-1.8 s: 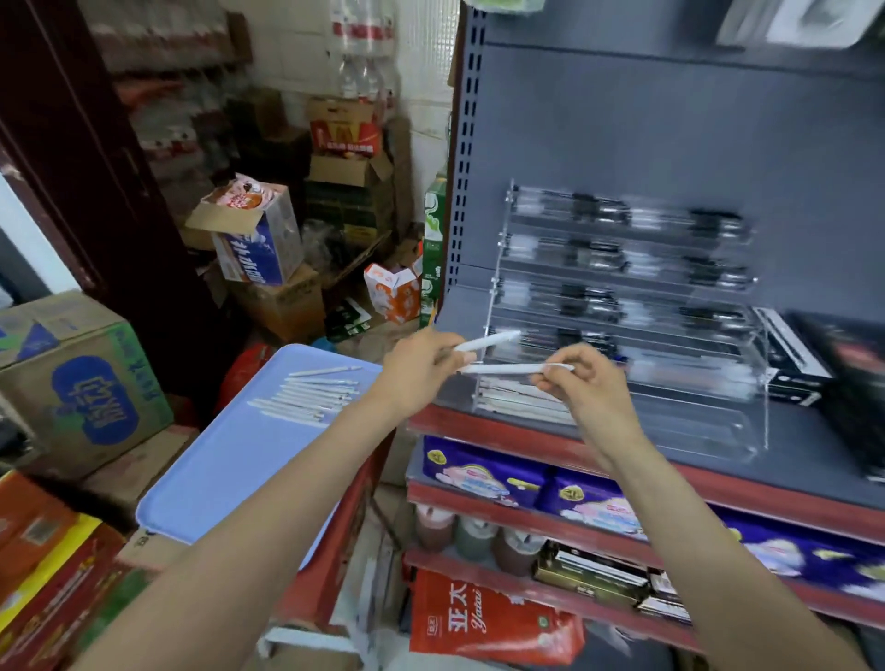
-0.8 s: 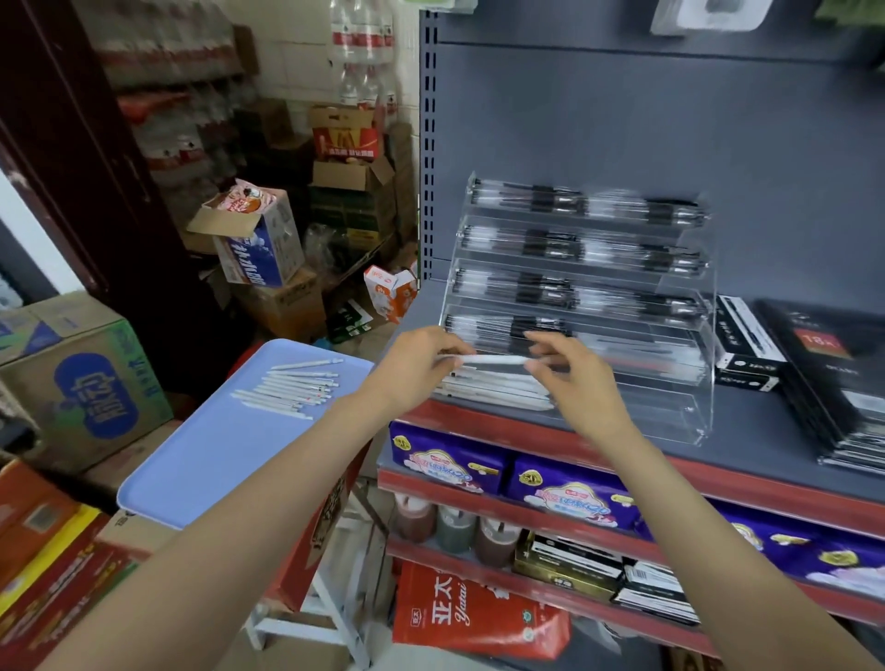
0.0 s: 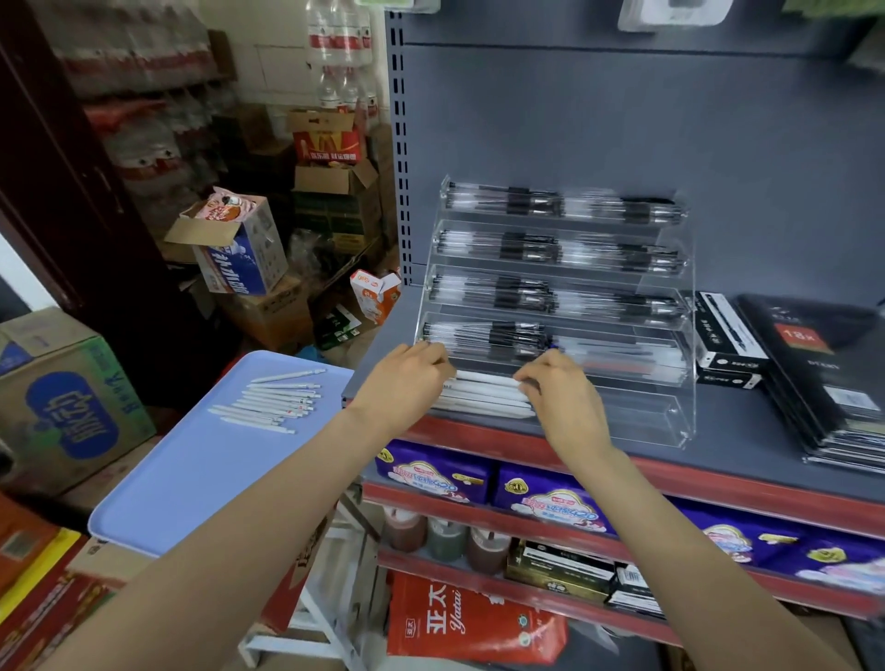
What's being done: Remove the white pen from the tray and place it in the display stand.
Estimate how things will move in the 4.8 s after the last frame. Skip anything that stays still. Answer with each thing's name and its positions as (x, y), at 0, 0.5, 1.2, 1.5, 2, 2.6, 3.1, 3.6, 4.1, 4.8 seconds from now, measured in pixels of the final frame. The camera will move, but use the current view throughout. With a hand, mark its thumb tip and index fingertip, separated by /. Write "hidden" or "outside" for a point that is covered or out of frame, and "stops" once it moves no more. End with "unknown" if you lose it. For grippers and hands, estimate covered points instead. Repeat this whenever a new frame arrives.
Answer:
white pen: hidden hidden hidden hidden (239, 417) (244, 434) (248, 443) (217, 387) (306, 341) (504, 373)
white pen: hidden hidden hidden hidden (241, 411) (246, 428) (246, 436) (210, 376) (291, 315) (459, 361)
left hand: (397, 420)/(437, 400) (415, 375)/(443, 374) (395, 343)/(408, 329) (259, 351)/(266, 344) (205, 430)/(225, 399) (209, 429)/(231, 418) (228, 444)/(227, 441) (200, 379)/(195, 370) (301, 322)/(320, 335) (462, 365)/(445, 376)
right hand: (524, 374)/(516, 369) (500, 386)/(503, 367) (448, 354)/(447, 338) (288, 353)/(287, 338) (253, 435)/(266, 408) (262, 435)/(272, 427) (267, 438)/(274, 440) (251, 386)/(255, 389) (343, 354)/(334, 351) (515, 370)/(512, 366)

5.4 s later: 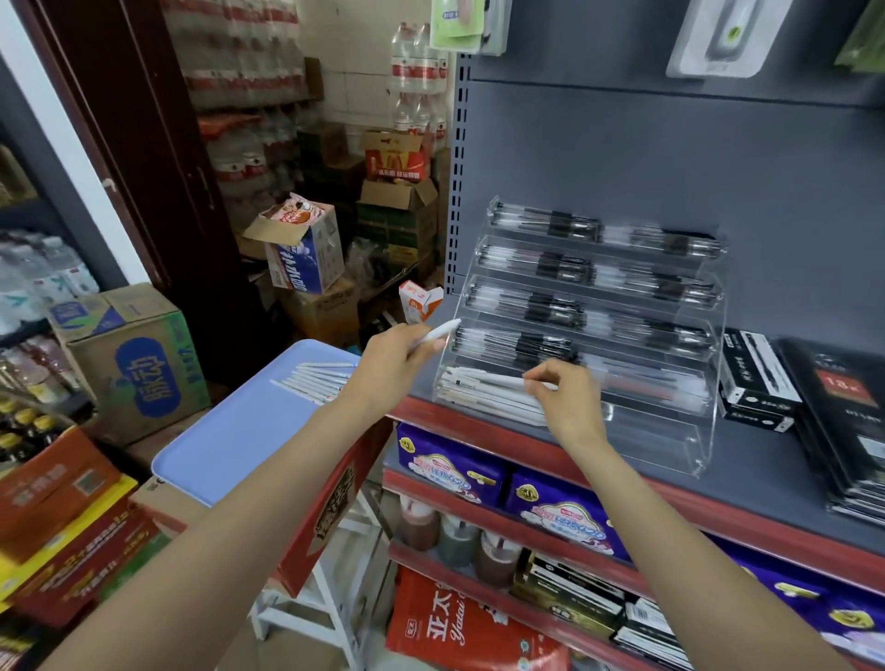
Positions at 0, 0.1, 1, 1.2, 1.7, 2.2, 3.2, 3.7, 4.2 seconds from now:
white pen: (430, 336) (429, 337) (642, 425) (657, 443) (658, 457) (646, 445) stops
white pen: hidden hidden hidden hidden hidden hidden (307, 386) (299, 402) (300, 384)
left hand: (441, 335)/(425, 355) (441, 335)/(424, 357) (627, 420)/(633, 417) (642, 424)/(646, 427) (625, 439)/(637, 437) (528, 352)/(539, 351) (278, 392)/(300, 377) (286, 394)/(289, 387) (277, 379)/(266, 361)
right hand: (526, 379)/(519, 378) (525, 381)/(517, 376) (710, 432)/(733, 396) (713, 441)/(716, 399) (707, 447)/(710, 402) (544, 367)/(531, 357) (305, 402)/(324, 383) (306, 409)/(321, 402) (305, 402)/(310, 411)

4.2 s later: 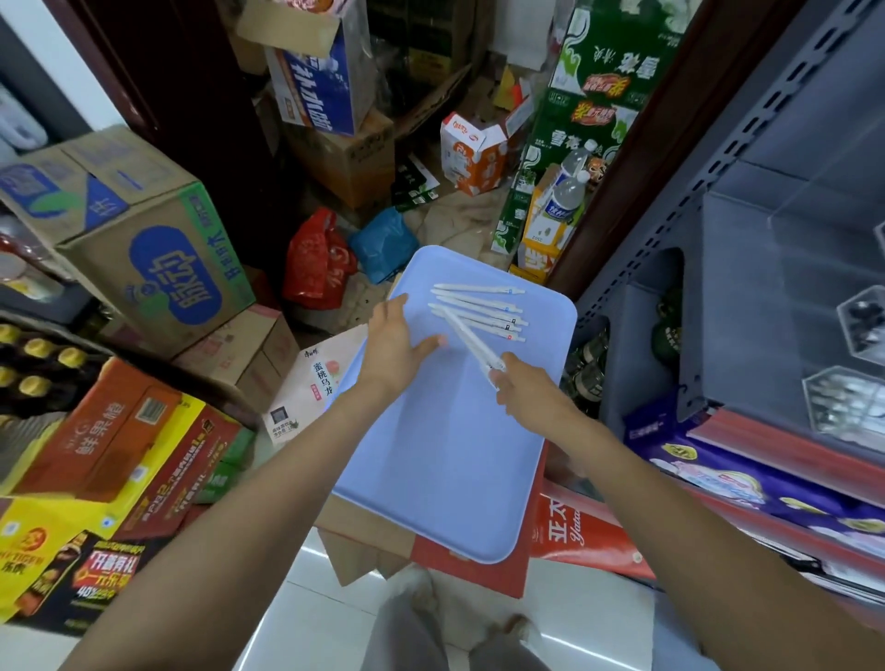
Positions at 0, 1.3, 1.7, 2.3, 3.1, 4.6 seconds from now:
white pen: (470, 346) outside outside outside stops
white pen: (473, 343) outside outside outside outside outside
white pen: (474, 339) outside outside outside outside outside
left hand: (443, 334)/(409, 297) outside outside outside outside outside
right hand: (491, 369)/(499, 380) outside outside outside outside outside

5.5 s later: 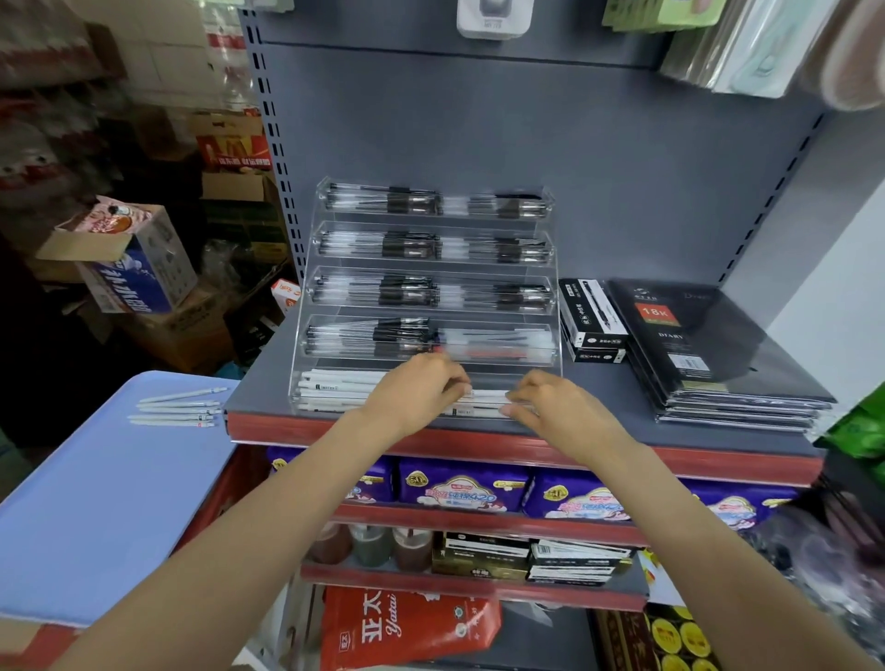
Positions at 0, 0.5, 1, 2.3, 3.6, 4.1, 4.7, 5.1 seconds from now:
white pen: hidden hidden (170, 424) (170, 424) (137, 432) (149, 375) (423, 369) (479, 390)
white pen: hidden hidden (171, 417) (171, 417) (131, 415) (148, 344) (376, 351) (410, 343)
white pen: hidden hidden (176, 412) (176, 412) (126, 406) (141, 354) (374, 343) (401, 339)
left hand: (469, 385)/(468, 385) (456, 397)/(466, 383) (459, 402)/(459, 392) (81, 422)/(103, 408) (92, 409)/(108, 413) (121, 342)/(133, 358) (387, 369)/(378, 393) (429, 350)/(411, 360)
right hand: (502, 404)/(505, 396) (512, 406)/(505, 394) (511, 404)/(500, 393) (140, 410)/(151, 396) (115, 426)/(111, 436) (113, 351)/(146, 364) (454, 371)/(458, 373) (508, 388)/(498, 380)

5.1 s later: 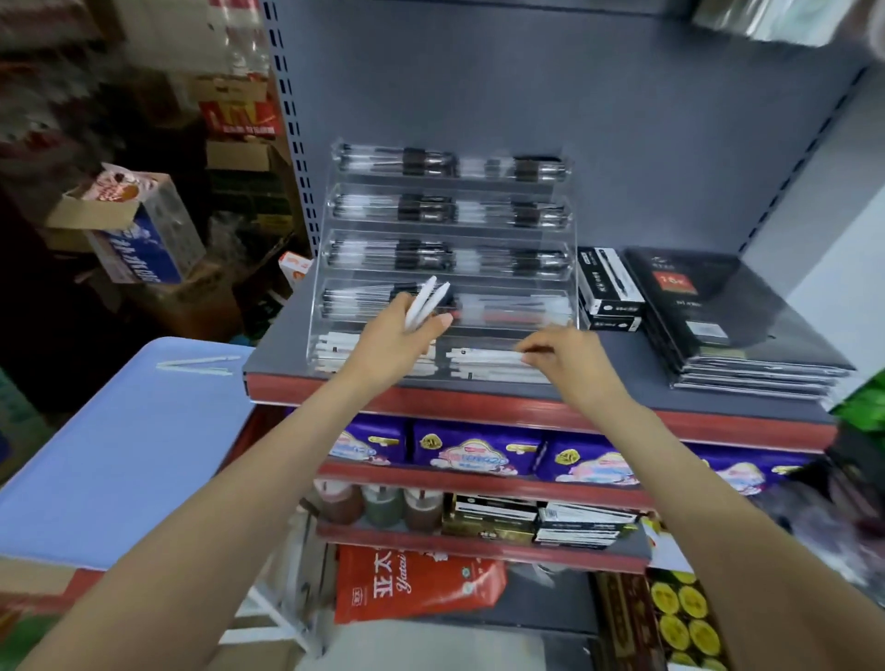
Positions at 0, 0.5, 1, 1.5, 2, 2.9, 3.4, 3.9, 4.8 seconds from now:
white pen: (427, 307) (454, 316) (487, 347) (483, 342) (495, 355) hidden hidden hidden hidden
white pen: (418, 304) (441, 316) (464, 335) (454, 316) (453, 315) (488, 329) (504, 351) hidden hidden
left hand: (449, 313)/(429, 323) (442, 327)/(452, 321) (463, 342)/(463, 343) (451, 322)/(453, 321) (443, 319)/(457, 313) (463, 333)/(467, 329) (479, 339)/(488, 324) (456, 335)/(465, 316) (131, 375)/(140, 352)
right hand: (525, 353)/(515, 345) (540, 361)/(520, 362) (525, 324)/(524, 320) (505, 336)/(500, 334) (528, 356)/(513, 353) (526, 328)/(518, 325) (556, 356)/(541, 373) (497, 335)/(483, 323) (171, 363)/(183, 346)

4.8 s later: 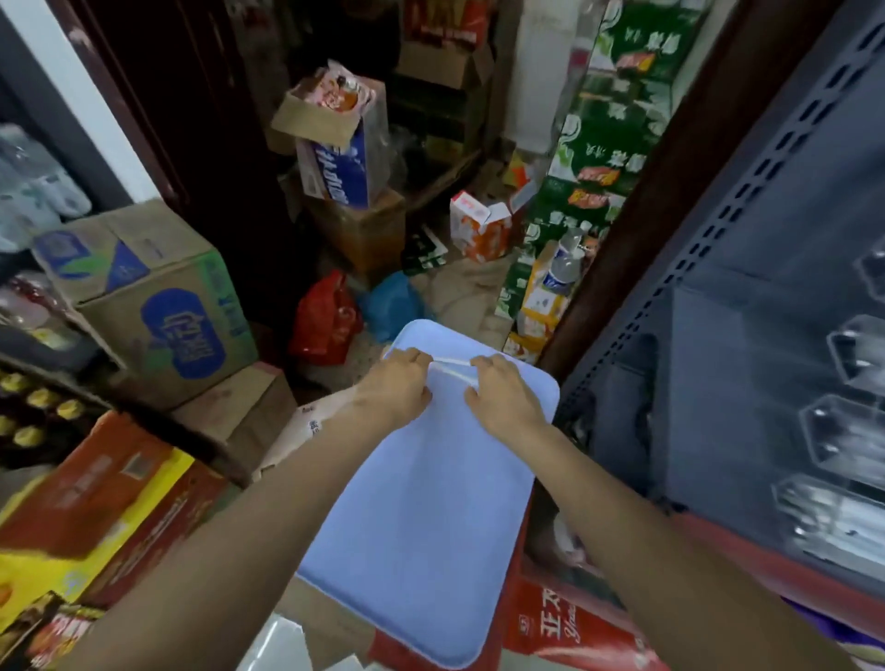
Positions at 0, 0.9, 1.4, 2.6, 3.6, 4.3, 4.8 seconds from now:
white pen: (454, 374) (448, 429) (543, 516) outside hidden hidden hidden
white pen: (454, 362) (455, 426) (556, 515) outside outside outside outside
left hand: (422, 383)/(425, 349) (417, 412)/(399, 388) (563, 514)/(583, 533) outside outside outside outside
right hand: (470, 384)/(474, 357) (465, 452)/(477, 451) (567, 568)/(574, 565) outside outside outside outside

